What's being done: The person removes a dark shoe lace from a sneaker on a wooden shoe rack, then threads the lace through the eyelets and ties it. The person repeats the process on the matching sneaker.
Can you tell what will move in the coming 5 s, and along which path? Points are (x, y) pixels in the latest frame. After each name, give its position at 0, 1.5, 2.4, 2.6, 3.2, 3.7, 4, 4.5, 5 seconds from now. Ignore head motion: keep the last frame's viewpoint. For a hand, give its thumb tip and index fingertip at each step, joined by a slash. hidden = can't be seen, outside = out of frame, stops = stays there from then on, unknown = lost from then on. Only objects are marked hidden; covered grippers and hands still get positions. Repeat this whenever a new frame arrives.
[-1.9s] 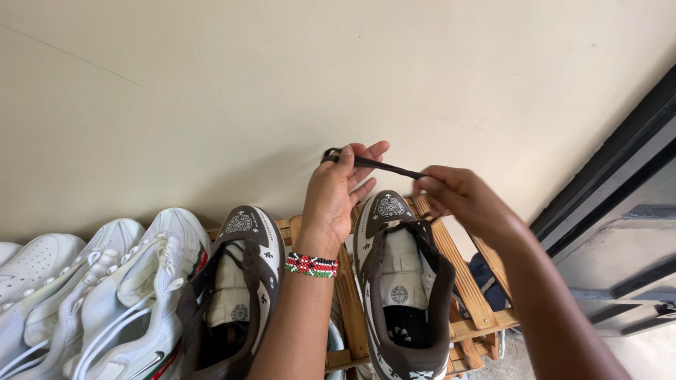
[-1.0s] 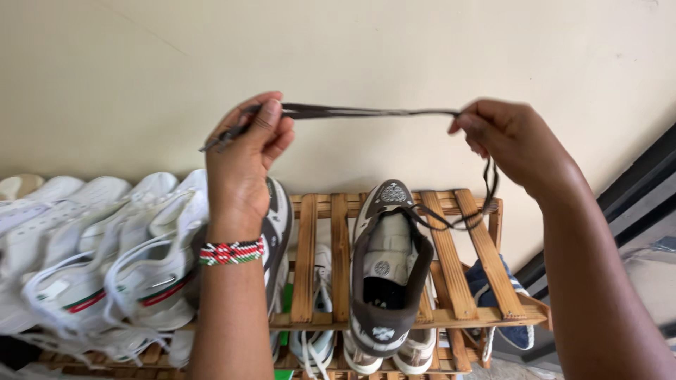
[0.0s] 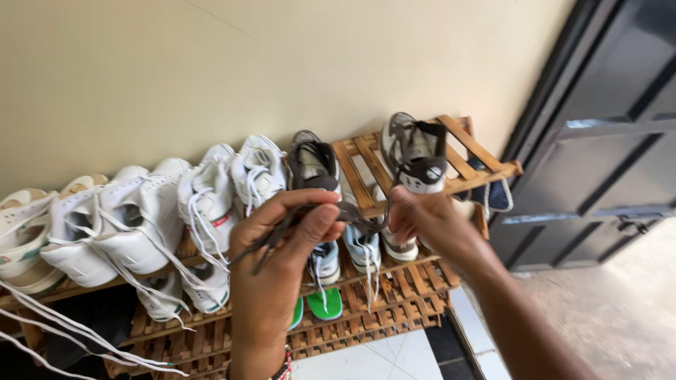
dark flat shoelace: (361, 220) (488, 287) (491, 293) (481, 279) (496, 158) (479, 62) (463, 35) (444, 28) (420, 30)
left hand: (327, 210)/(330, 195) (497, 300)/(506, 294) (491, 288)/(504, 286) (486, 289)/(503, 294) (455, 201)/(439, 186) (433, 94)/(437, 79) (433, 73)/(433, 86) (426, 12)/(432, 24) (420, 5)/(424, 22)
right hand: (398, 191)/(392, 227) (497, 343)/(479, 352) (516, 361)/(487, 372) (531, 306)/(490, 309) (523, 162)/(490, 169) (498, 47)/(475, 56) (484, 7)/(471, 15) (452, 17)/(442, 28) (438, 15)/(443, 18)

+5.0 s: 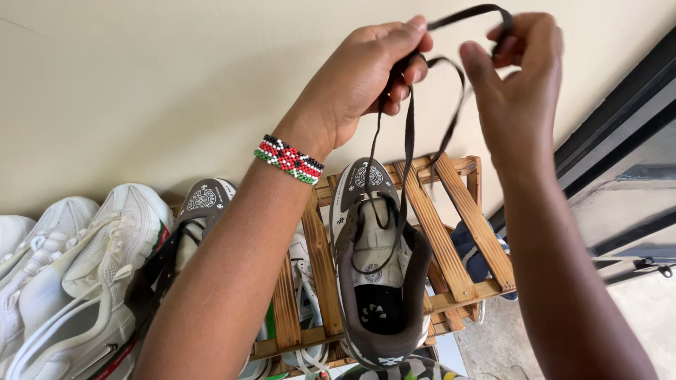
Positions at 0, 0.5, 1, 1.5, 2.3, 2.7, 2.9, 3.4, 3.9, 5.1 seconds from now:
dark flat shoelace: (417, 74) (424, 137) (421, 136) (375, 129) (383, 136) (351, 184) (339, 192) (345, 215) (373, 196) (419, 159)
left hand: (421, 22)/(428, 60) (426, 56)/(424, 81) (425, 176)/(419, 173) (251, 99)/(260, 110) (388, 50)/(399, 132) (274, 101)/(275, 127) (163, 106)/(153, 132) (351, 202)/(353, 196) (338, 184)/(344, 188) (387, 153)/(373, 160)
right hand: (464, 45)/(474, 43) (427, 111)/(411, 122) (417, 104)/(408, 107) (475, 123)/(468, 127) (417, 75)/(382, 101) (467, 79)/(457, 98) (479, 117)/(473, 125) (381, 224)/(381, 209) (406, 171)/(407, 171) (494, 194)/(494, 187)

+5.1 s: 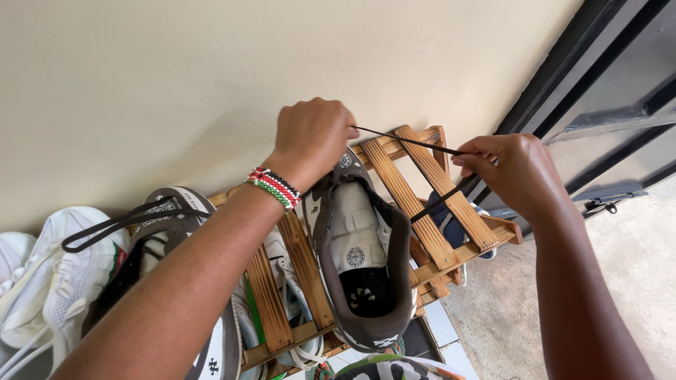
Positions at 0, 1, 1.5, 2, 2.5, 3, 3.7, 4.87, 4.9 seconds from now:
brown and white sneaker: (357, 251) (357, 251) (357, 251) (357, 251) (353, 247) (335, 189) (336, 190) (339, 201) (341, 201)
dark flat shoelace: (386, 135) (394, 143) (387, 150) (353, 120) (361, 136) (394, 145) (386, 161) (364, 163) (362, 163)
left hand: (353, 133)/(340, 142) (386, 158)/(374, 152) (391, 154)/(399, 109) (338, 123)/(319, 128) (364, 195)/(352, 192) (358, 183)/(367, 179) (370, 178)/(369, 181) (337, 163)/(333, 172) (327, 159)/(325, 168)
right hand: (460, 161)/(460, 154) (400, 146)/(400, 140) (409, 155)/(404, 152) (392, 168)/(390, 174) (397, 146)/(387, 147) (417, 164)/(408, 163) (394, 181)/(397, 175) (396, 194)/(397, 160) (397, 194)/(397, 161)

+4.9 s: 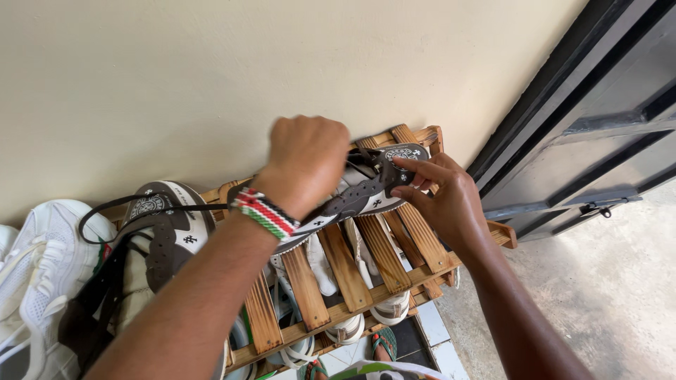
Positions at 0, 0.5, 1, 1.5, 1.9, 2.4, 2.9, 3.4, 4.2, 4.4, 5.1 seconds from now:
dark flat shoelace: (361, 160) (329, 180) (327, 165) (356, 168) (368, 168) (407, 163) (343, 159) (383, 163) (380, 164) (373, 167) (325, 148)
left hand: (326, 156)/(324, 165) (263, 161)/(261, 163) (291, 186)/(294, 187) (270, 150)/(268, 155) (285, 145)/(288, 147) (360, 182)/(346, 178) (240, 85)/(231, 79) (358, 185)/(348, 179) (362, 181)/(352, 175) (349, 164)/(331, 162) (245, 84)/(237, 95)
right hand: (396, 193)/(397, 160) (394, 159)/(395, 155) (329, 156)/(337, 161) (384, 62)/(374, 76) (437, 106)/(409, 114) (404, 167)/(395, 159) (405, 171)/(397, 166) (427, 145)/(401, 135) (420, 146)/(406, 154) (420, 143)/(408, 159) (403, 170)/(398, 156)

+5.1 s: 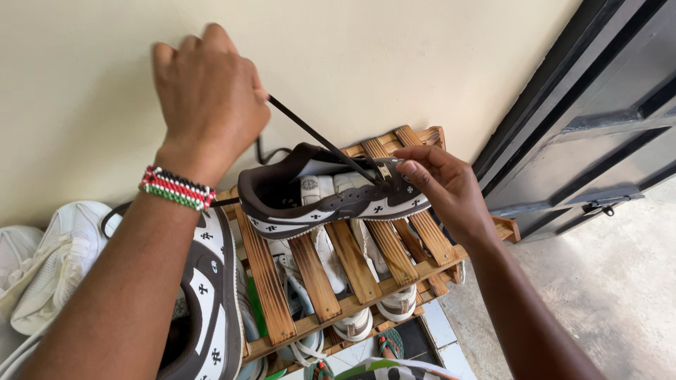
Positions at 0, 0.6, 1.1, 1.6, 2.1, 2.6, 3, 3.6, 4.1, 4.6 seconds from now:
dark flat shoelace: (333, 149) (367, 176) (347, 180) (330, 163) (314, 168) (344, 169) (366, 166) (362, 140) (363, 148) (362, 148)
left hand: (260, 92)/(252, 102) (357, 178)/(343, 175) (320, 171)/(307, 171) (304, 132)/(285, 133) (275, 102)/(226, 114) (307, 135)/(301, 137) (344, 144)/(342, 150) (362, 126)/(354, 135) (369, 119)/(352, 141) (366, 119)/(354, 139)
right hand: (406, 167)/(401, 155) (404, 166)/(395, 162) (396, 172)/(388, 169) (369, 189)/(367, 185) (378, 161)/(376, 161) (358, 153)/(362, 155) (375, 141)/(373, 146) (376, 149)/(372, 128) (383, 135)/(372, 118) (369, 138)/(361, 116)

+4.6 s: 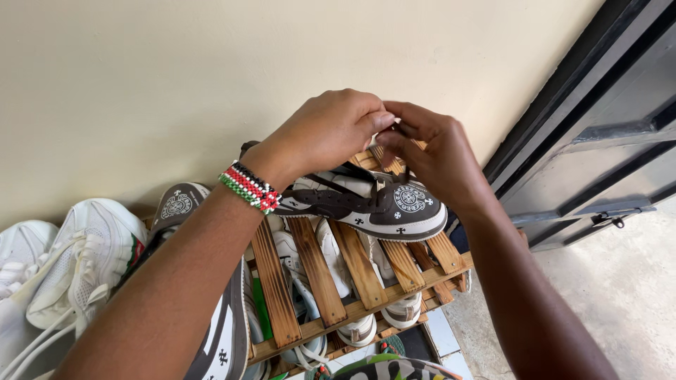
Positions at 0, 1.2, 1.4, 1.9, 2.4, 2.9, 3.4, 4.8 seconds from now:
dark flat shoelace: (380, 148) (382, 175) (379, 175) (376, 170) (369, 171) (375, 171) (315, 144) (368, 173)
left hand: (386, 119)/(371, 139) (356, 163)/(358, 177) (359, 164)/(361, 169) (369, 159)/(363, 160) (363, 148)/(358, 148) (362, 168)/(350, 171) (237, 99)/(246, 104) (336, 151)/(330, 155)
right hand: (388, 138)/(380, 115) (389, 163)/(384, 156) (386, 166)/(379, 159) (386, 163)/(374, 153) (379, 175)/(381, 167) (381, 165)/(383, 164) (378, 170)/(387, 140) (387, 151)/(383, 146)

